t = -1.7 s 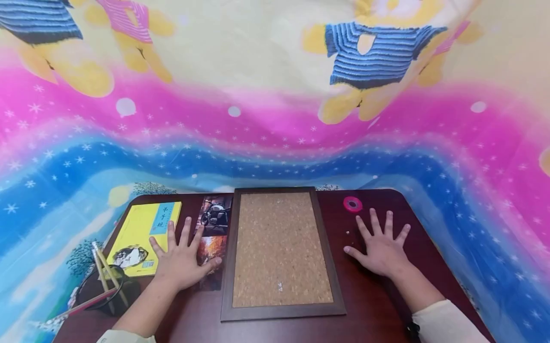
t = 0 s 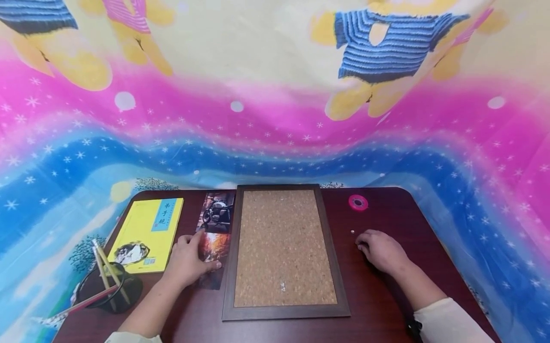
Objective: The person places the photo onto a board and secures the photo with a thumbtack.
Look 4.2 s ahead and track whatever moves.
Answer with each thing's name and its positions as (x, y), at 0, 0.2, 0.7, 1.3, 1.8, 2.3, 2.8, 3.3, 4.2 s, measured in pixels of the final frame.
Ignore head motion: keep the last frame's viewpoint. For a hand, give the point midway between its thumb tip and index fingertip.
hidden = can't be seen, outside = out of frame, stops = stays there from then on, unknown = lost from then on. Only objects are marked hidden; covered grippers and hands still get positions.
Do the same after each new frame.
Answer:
orange autumn landscape photo: (211, 260) (209, 260) (205, 261) (202, 254) (212, 246) (224, 239) (236, 234) (244, 230) (264, 217)
small metal thumbtack: (358, 244) (358, 243) (356, 239) (354, 234) (350, 229) (342, 223) (335, 220) (328, 216) (318, 206)
left hand: (212, 248) (211, 247) (204, 245) (199, 237) (208, 229) (220, 223) (231, 218) (239, 213) (255, 204)
right hand: (362, 246) (362, 247) (359, 242) (357, 237) (352, 232) (346, 227) (339, 223) (332, 220) (320, 212)

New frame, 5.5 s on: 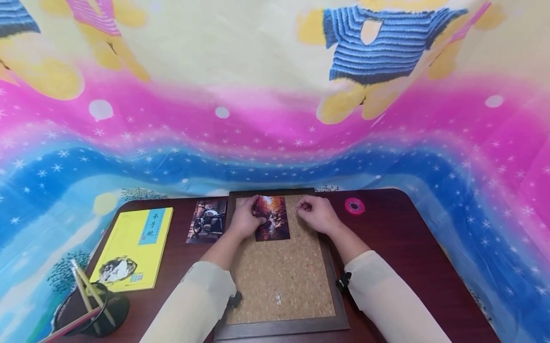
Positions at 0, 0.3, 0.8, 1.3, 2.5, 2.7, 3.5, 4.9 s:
small metal thumbtack: (299, 205) (296, 203) (288, 199) (279, 198) (271, 198) stops
right hand: (301, 210) (297, 208) (289, 203) (281, 200) (274, 199) stops

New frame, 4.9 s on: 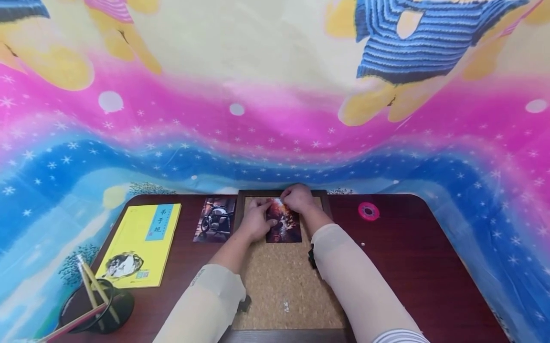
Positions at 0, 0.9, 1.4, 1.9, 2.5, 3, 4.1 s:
left hand: (275, 210) (272, 209) (258, 209) (236, 213) (215, 219) (210, 225) (209, 225)
right hand: (285, 199) (291, 201) (305, 203) (325, 210) (345, 222) (359, 238) (368, 249)

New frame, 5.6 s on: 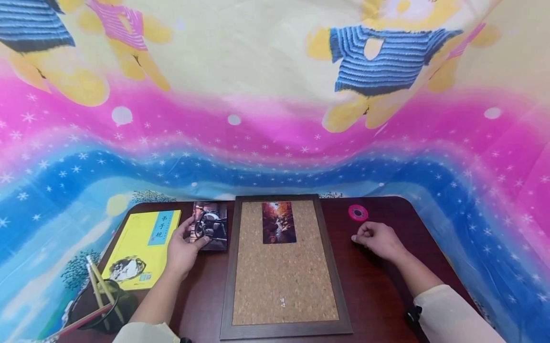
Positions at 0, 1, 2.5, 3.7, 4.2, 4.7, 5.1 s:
dark steering wheel photo: (209, 226) (236, 235) (271, 266) (283, 272) stops
small metal thumbtack: (353, 239) (347, 240) (325, 241) (301, 241) (288, 243) (281, 245) (279, 244)
left hand: (202, 228) (228, 237) (264, 265) (274, 281) stops
right hand: (361, 239) (351, 240) (330, 242) (305, 242) (290, 244) (285, 246) (283, 246)

